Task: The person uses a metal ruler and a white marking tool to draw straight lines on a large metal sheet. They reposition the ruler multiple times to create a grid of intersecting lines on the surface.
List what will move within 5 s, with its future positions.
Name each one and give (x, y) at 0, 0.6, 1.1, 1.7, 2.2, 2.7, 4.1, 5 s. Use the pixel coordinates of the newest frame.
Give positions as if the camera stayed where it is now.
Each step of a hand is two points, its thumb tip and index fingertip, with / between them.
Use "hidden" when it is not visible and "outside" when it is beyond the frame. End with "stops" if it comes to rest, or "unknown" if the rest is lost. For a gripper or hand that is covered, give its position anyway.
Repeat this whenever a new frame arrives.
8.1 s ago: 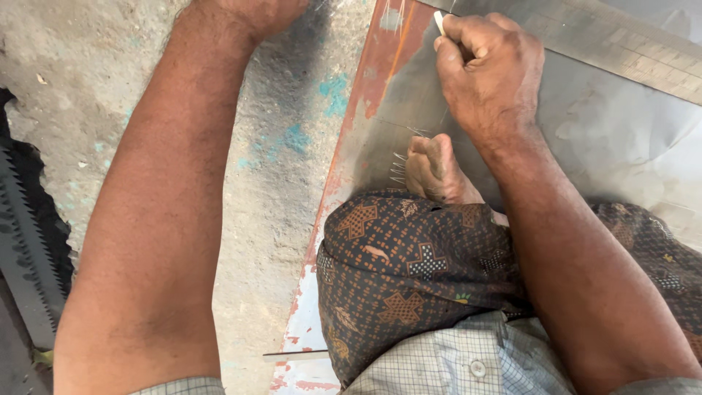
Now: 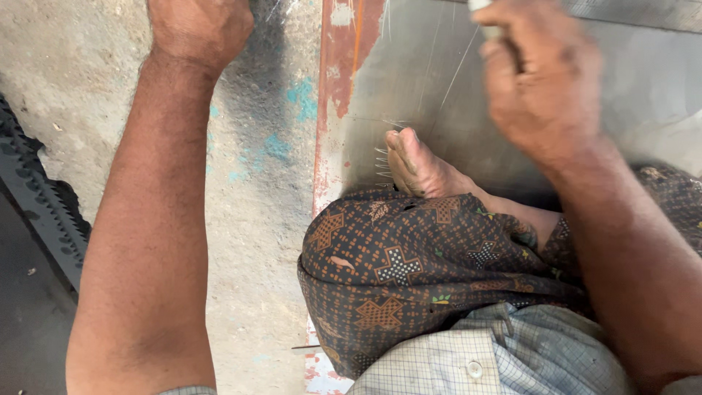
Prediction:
white chalk marking stick: (484, 13) outside outside outside outside outside (452, 16) (419, 73)
right hand: (503, 44)/(486, 26) (599, 34)/outside (598, 25)/outside (619, 20)/outside (610, 23)/outside (598, 28)/outside (462, 29)/(462, 17) (428, 91)/(420, 66)

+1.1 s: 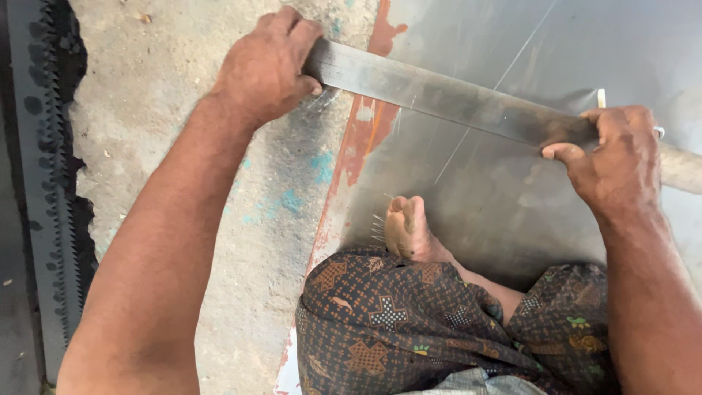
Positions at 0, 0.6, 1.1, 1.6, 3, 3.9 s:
long steel ruler: (499, 114) (510, 113) (509, 116) (506, 119) (519, 120) (513, 123)
white chalk marking stick: (601, 101) (617, 98) (618, 102) (609, 103) (441, 133) (413, 167)
left hand: (314, 88)/(314, 29) (329, 87)/(321, 40) (329, 85)/(319, 40) (320, 86)/(311, 43) (336, 77)/(330, 59) (313, 84)/(302, 68)
right hand: (546, 155)/(590, 126) (560, 154)/(606, 121) (555, 155)/(601, 127) (546, 157)/(590, 131) (448, 143)/(448, 134) (419, 182)/(414, 163)

